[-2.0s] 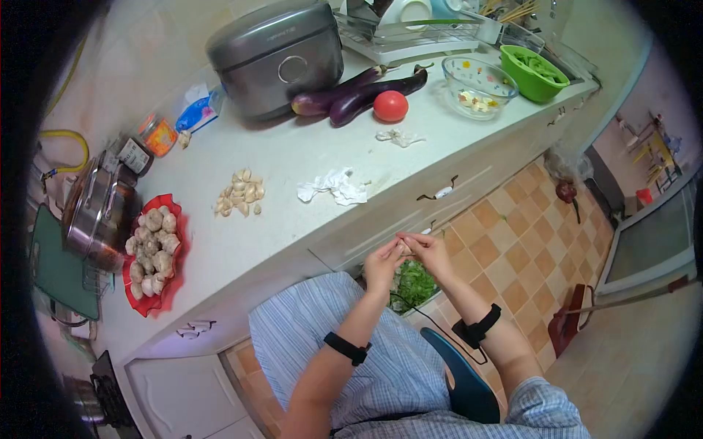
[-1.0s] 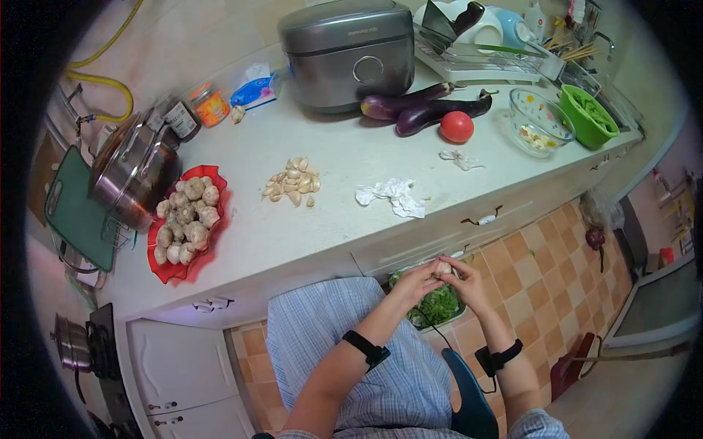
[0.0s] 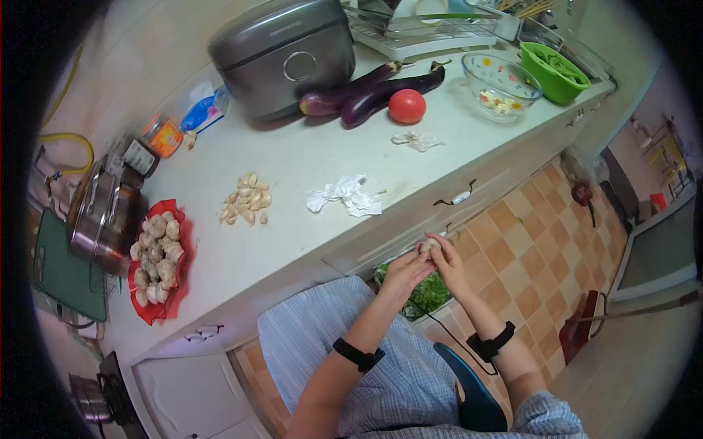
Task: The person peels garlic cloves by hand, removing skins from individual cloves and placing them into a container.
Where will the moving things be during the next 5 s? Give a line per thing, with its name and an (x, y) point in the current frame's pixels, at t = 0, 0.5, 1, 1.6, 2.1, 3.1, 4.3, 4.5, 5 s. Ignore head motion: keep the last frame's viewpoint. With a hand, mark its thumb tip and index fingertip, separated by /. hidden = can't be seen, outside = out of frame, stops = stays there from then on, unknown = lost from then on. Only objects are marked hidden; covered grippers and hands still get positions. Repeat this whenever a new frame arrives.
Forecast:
garlic bulb: (428, 247) (425, 258) (424, 263) (419, 255) (422, 254) (429, 257) (424, 249) (425, 251) (421, 257)
left hand: (422, 253)/(429, 251) (423, 265)/(417, 249) (425, 269)/(420, 249) (420, 262)/(416, 243) (424, 263)/(416, 241) (430, 267)/(425, 246) (418, 249)/(420, 240) (416, 252)/(418, 243) (411, 254)/(414, 249)
right hand: (433, 249)/(428, 235) (434, 246)/(422, 251) (426, 248)/(417, 259) (428, 241)/(415, 249) (431, 243)/(419, 247) (433, 239)/(418, 249) (432, 246)/(424, 239) (433, 244)/(423, 242) (425, 256)/(417, 246)

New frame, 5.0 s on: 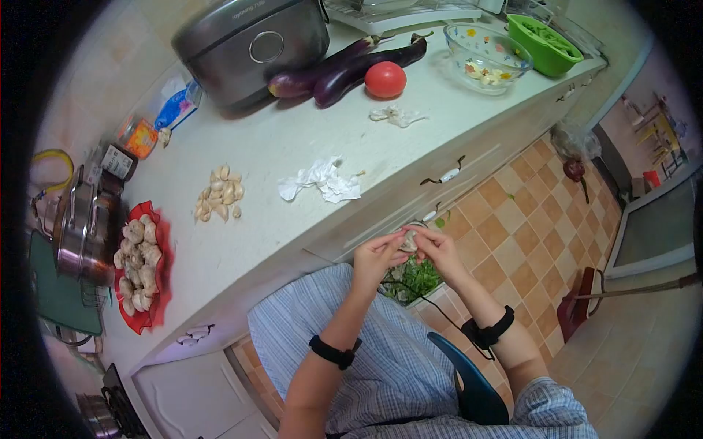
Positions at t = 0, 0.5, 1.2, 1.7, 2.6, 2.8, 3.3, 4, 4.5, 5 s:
garlic bulb: (409, 241) (416, 234) (414, 235) (411, 242) (412, 244) (413, 244) (412, 238) (408, 250) (434, 244) (440, 242)
left hand: (398, 239)/(401, 233) (406, 236)/(408, 227) (415, 243)/(411, 225) (414, 253)/(408, 232) (419, 256)/(406, 239) (418, 255)/(407, 236) (414, 247)/(407, 226) (400, 245)/(398, 240) (392, 234)/(406, 237) (408, 254)/(408, 236)
right hand: (413, 240)/(405, 230) (427, 226)/(414, 226) (427, 238)/(415, 224) (423, 248)/(415, 230) (417, 250)/(412, 236) (418, 249)/(411, 234) (419, 243)/(412, 231) (413, 252)/(402, 247) (438, 240)/(420, 234) (419, 250)/(417, 237)

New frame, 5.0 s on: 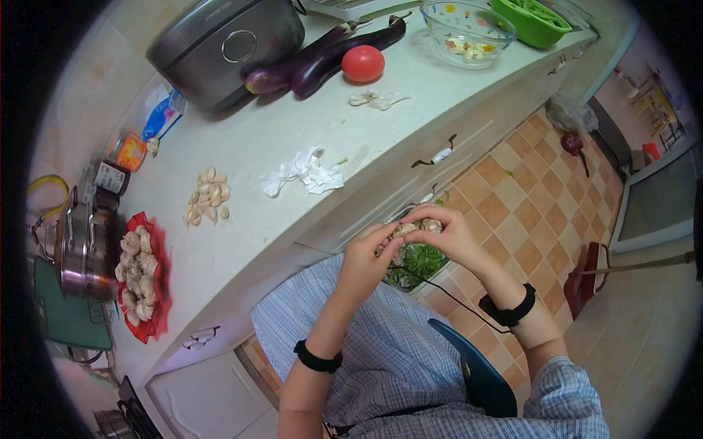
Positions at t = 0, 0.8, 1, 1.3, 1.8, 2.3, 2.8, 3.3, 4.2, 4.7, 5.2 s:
garlic bulb: (432, 225) (437, 225) (436, 225) (438, 223) (445, 220) (445, 224) (443, 238) (451, 234) (422, 259) (381, 251) (387, 252)
small brownish garlic clove: hidden hidden hidden hidden (394, 228) (394, 225) (407, 224) (410, 227) (401, 234) (193, 233) (198, 244)
left hand: (400, 240)/(399, 222) (405, 243)/(410, 227) (401, 236)/(410, 222) (395, 234)/(405, 217) (387, 230)/(405, 229) (386, 228)/(398, 226) (397, 235)/(400, 227) (398, 234)/(402, 230) (387, 251)/(384, 246) (183, 252)/(173, 246) (335, 266)/(343, 246)
right hand: (411, 235)/(408, 222) (417, 237)/(412, 227) (415, 231)/(408, 225) (418, 221)/(409, 218) (426, 219)/(417, 211) (422, 224)/(414, 214) (415, 238)/(415, 234) (420, 232)/(411, 230) (405, 238)/(402, 240) (368, 258)/(361, 224) (346, 269)/(344, 253)

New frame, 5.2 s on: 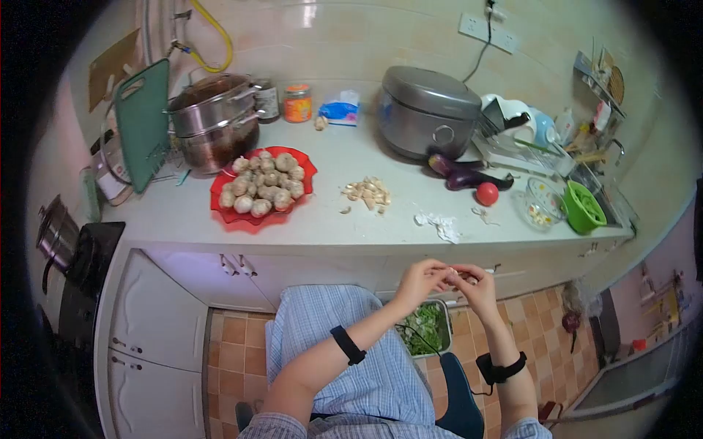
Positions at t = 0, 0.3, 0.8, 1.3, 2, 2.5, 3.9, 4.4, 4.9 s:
garlic bulb: (469, 280) (472, 281) (477, 281) (493, 286) (478, 283) (475, 285) (475, 291) stops
right hand: (452, 275)/(451, 269) (457, 273)/(455, 266) (461, 274)/(460, 265) (482, 277)/(476, 274) (465, 273)/(462, 277) (458, 283)/(460, 275) (462, 281)/(457, 281) (460, 285)/(458, 283) (467, 283)/(458, 283)

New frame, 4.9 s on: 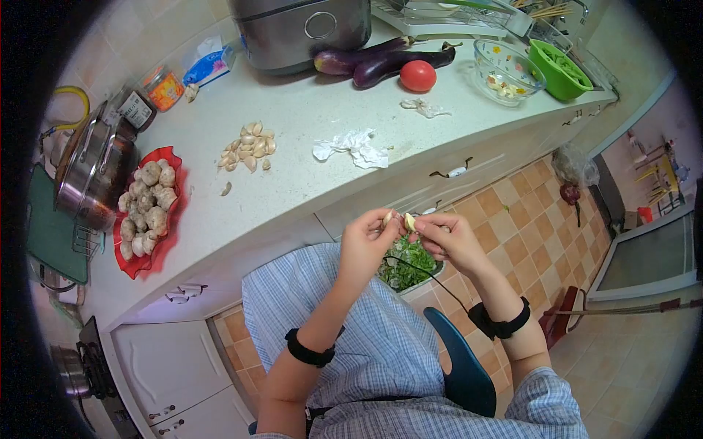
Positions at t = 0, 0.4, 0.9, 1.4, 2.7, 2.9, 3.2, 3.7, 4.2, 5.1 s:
garlic bulb: (443, 229) (446, 229) (445, 229) (441, 231) (438, 248) (440, 250) (444, 245) (451, 236) (437, 234) (412, 232)
pale garlic clove: (410, 222) (412, 216) (412, 211) (411, 213) (417, 212) (419, 216) (422, 219) (421, 217) (520, 111) hidden
left hand: (397, 218)/(399, 214) (401, 222)/(401, 216) (402, 220)/(403, 213) (403, 227)/(401, 213) (399, 221)/(396, 219) (397, 217)/(396, 215) (403, 220)/(401, 218) (415, 225)/(413, 218) (391, 223)/(402, 216) (385, 237)/(390, 225)
right hand: (421, 224)/(409, 225) (419, 223)/(411, 220) (420, 218)/(412, 218) (416, 217)/(410, 216) (424, 214)/(417, 223) (427, 218)/(419, 225) (431, 225)/(421, 223) (428, 224)/(422, 220) (525, 119)/(519, 122) (389, 233)/(390, 224)

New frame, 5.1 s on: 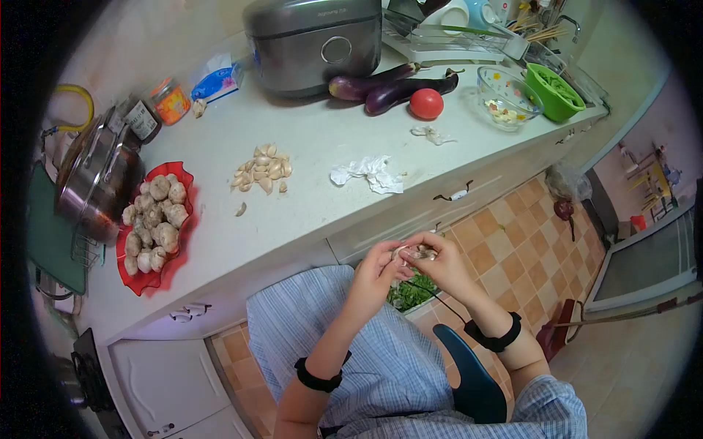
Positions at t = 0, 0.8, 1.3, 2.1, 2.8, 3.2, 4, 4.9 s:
garlic bulb: (426, 254) (439, 255) (445, 255) (455, 251) stops
pale garlic clove: (398, 252) (399, 246) (414, 251) (421, 250) (427, 247) (416, 244) (424, 251) (420, 257)
left hand: (401, 258)/(405, 247) (403, 250)/(404, 243) (411, 253)/(411, 247) (411, 246)/(419, 249) (419, 245)/(420, 242) (405, 243)/(413, 244) (417, 249)/(418, 249) (410, 251)/(414, 255)
right hand: (405, 254)/(404, 246) (429, 245)/(424, 240) (426, 254)/(421, 251) (435, 248)/(427, 247) (435, 248)/(430, 246) (432, 251)/(427, 246) (433, 250)/(429, 249) (429, 254)/(424, 252)

